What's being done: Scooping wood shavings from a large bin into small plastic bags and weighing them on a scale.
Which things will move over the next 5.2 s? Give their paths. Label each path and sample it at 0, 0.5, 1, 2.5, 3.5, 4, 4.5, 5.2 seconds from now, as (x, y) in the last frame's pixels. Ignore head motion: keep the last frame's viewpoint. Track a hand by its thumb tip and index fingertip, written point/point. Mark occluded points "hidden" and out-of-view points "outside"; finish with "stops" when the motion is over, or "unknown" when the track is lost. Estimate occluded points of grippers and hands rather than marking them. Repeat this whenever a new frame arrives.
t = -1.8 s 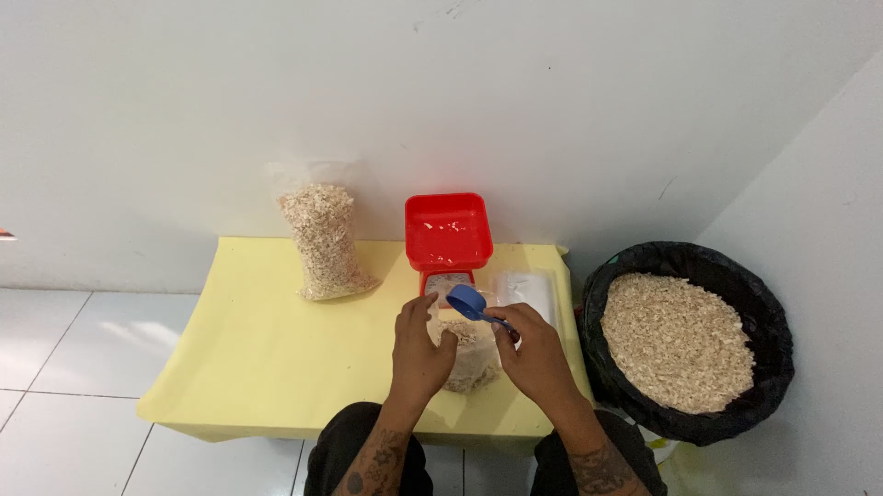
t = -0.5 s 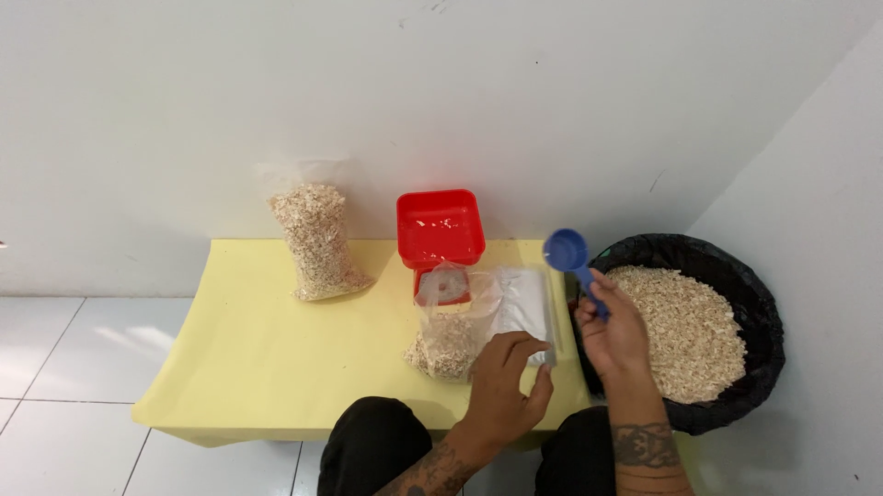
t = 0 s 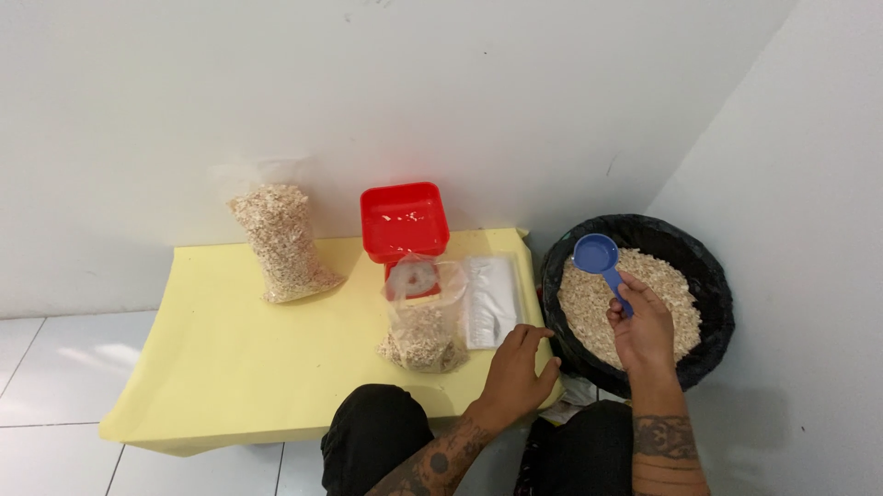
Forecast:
blue plastic scoop: (597, 256) (604, 311) (630, 310) (622, 300) (619, 298) (612, 298) (614, 297) (570, 267)
left hand: (554, 363)/(552, 332) (573, 330)/(558, 310) (567, 346)/(556, 318) (571, 347)/(558, 316) (570, 347)/(557, 320) (569, 347)/(557, 319) (573, 345)/(558, 317) (477, 308)/(474, 284)
right hand: (625, 290)/(621, 275) (625, 328)/(620, 316) (645, 326)/(642, 315) (639, 318)/(657, 308) (643, 322)/(638, 308) (637, 321)/(634, 308) (638, 322)/(634, 308) (597, 299)/(593, 281)

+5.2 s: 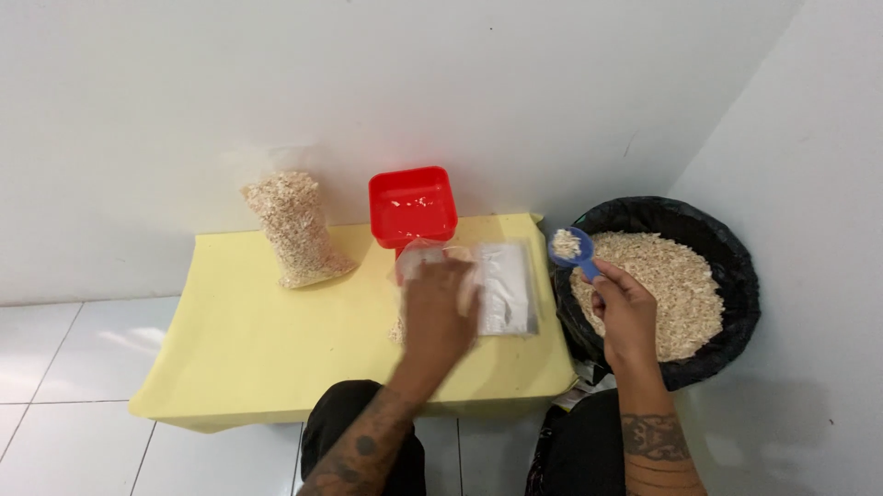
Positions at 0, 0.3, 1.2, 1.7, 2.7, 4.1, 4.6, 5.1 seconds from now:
blue plastic scoop: (573, 249) (509, 235) (427, 275) (439, 277) (432, 278) (430, 277) (469, 246) (496, 239)
partly filled clear bag of shavings: (406, 306) (406, 306) (427, 318) (428, 312) (435, 314) (438, 315) (433, 307) (421, 305)
left hand: (476, 291)/(474, 267) (397, 286)/(399, 267) (411, 312)/(412, 267) (410, 318)/(403, 265) (409, 320)/(404, 264) (410, 306)/(409, 268) (432, 302)/(419, 281) (489, 334)/(486, 310)
right hand: (599, 281)/(596, 264) (540, 267)/(537, 246) (449, 300)/(438, 292) (465, 295)/(454, 291) (451, 295)/(443, 289) (452, 295)/(441, 288) (508, 267)/(505, 255) (535, 266)/(533, 253)

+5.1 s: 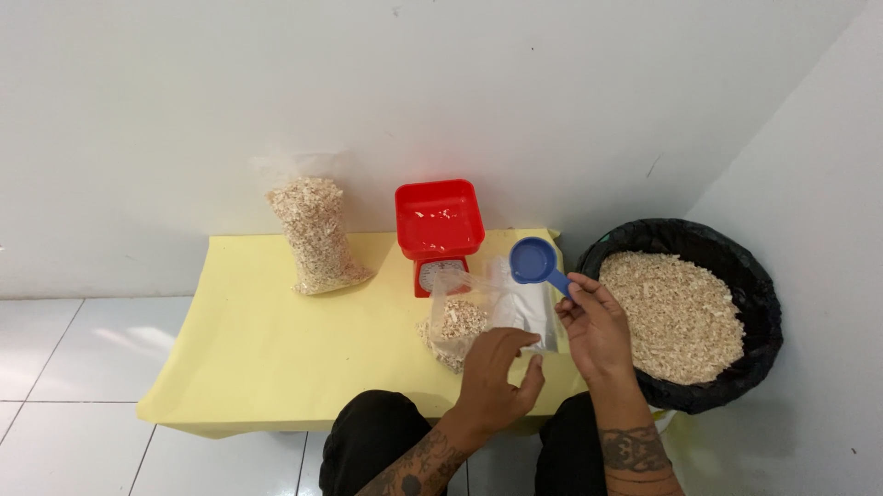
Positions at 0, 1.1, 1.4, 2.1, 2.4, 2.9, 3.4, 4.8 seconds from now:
blue plastic scoop: (535, 262) (709, 336) (688, 345) (624, 344) (649, 322) (663, 317) (665, 310) (538, 262)
left hand: (537, 361)/(536, 337) (596, 335)/(581, 304) (596, 345)/(584, 311) (594, 357)/(583, 321) (591, 355)/(581, 320) (591, 355)/(580, 320) (592, 352)/(577, 317) (454, 299)/(448, 277)
right hand: (576, 291)/(573, 278) (728, 355)/(721, 336) (695, 372)/(689, 358) (649, 351)/(638, 342) (683, 346)/(687, 328) (696, 351)/(689, 332) (694, 344)/(693, 324) (572, 295)/(565, 274)

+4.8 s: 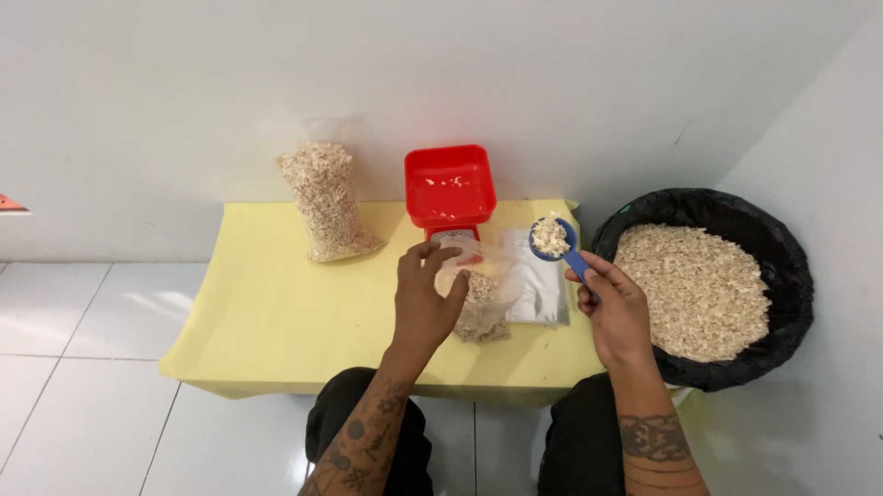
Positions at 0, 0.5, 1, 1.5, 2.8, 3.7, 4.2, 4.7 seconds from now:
blue plastic scoop: (555, 241) (499, 270) (494, 270) (483, 279) (481, 270) (483, 274) (488, 281) (506, 266)
partly filled clear bag of shavings: (477, 298) (482, 302) (495, 296) (495, 293) (489, 308) (489, 309) (490, 310) (479, 297)
left hand: (467, 278)/(460, 255) (458, 297)/(455, 244) (481, 312)/(480, 249) (483, 306)/(475, 254) (466, 313)/(466, 256) (464, 313)/(466, 257) (469, 308)/(467, 257) (479, 291)/(463, 252)
right hand: (590, 277)/(583, 254) (538, 289)/(529, 271) (510, 285)/(523, 266) (494, 311)/(486, 299) (497, 296)/(488, 290) (500, 294)/(490, 289) (505, 293)/(499, 289) (547, 271)/(547, 263)

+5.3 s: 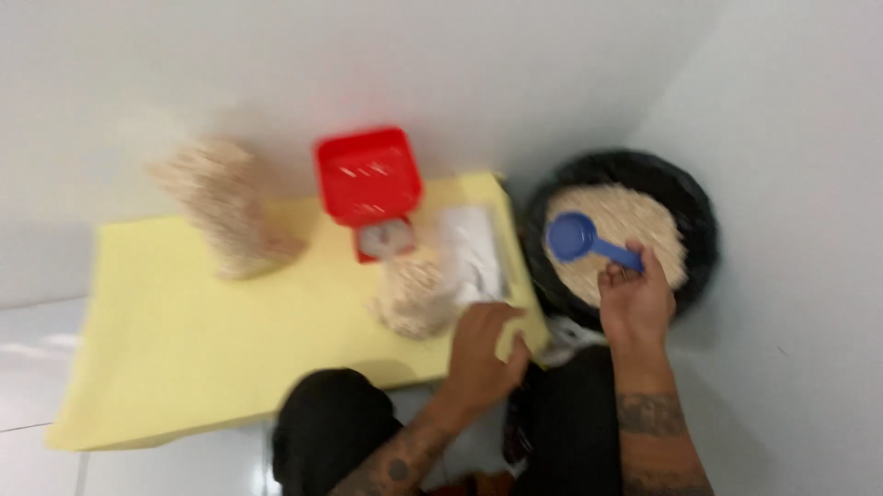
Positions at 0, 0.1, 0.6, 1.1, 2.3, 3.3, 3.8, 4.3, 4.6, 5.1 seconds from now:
blue plastic scoop: (574, 237) (608, 243) (645, 278) (581, 247) (592, 227) (426, 259) (414, 266) (406, 273) (401, 275) (390, 254)
left hand: (520, 339)/(521, 314) (527, 339)/(537, 317) (556, 290)/(549, 265) (556, 282)/(544, 249) (536, 303)/(539, 269) (383, 308)/(381, 260) (386, 310)/(378, 256) (401, 312)/(388, 254) (399, 311)/(383, 254) (390, 309)/(374, 248)
right hand: (650, 252)/(632, 245) (692, 262)/(667, 255) (652, 296)/(650, 285) (608, 236)/(602, 233) (660, 230)/(649, 229) (483, 225)/(470, 223) (453, 228)/(446, 228) (425, 246)/(418, 246) (413, 258)/(408, 257) (405, 265)/(398, 260)

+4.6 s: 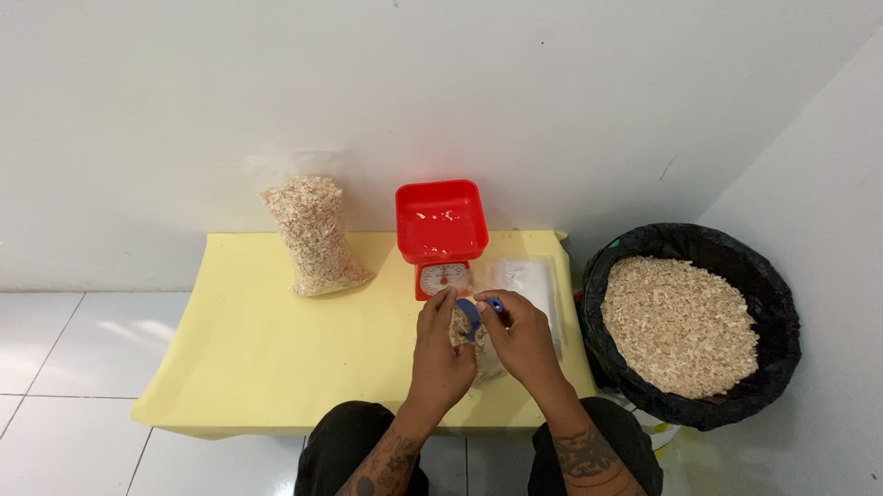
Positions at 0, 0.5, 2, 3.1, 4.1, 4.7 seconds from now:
blue plastic scoop: (469, 317) (463, 297) (469, 301) (532, 278) (678, 300) (693, 306)
partly filled clear bag of shavings: (479, 344) (473, 342) (476, 342) (459, 327) (463, 301) (463, 301)
left hand: (462, 351)/(454, 293) (454, 348)/(446, 287) (455, 341)/(449, 290) (500, 339)/(494, 313) (608, 323)/(592, 292) (601, 331)/(589, 294)
right hand: (483, 303)/(477, 301) (477, 310)/(470, 304) (481, 319)/(474, 307) (600, 270)/(584, 266) (744, 309)/(722, 298) (704, 304)/(695, 305)

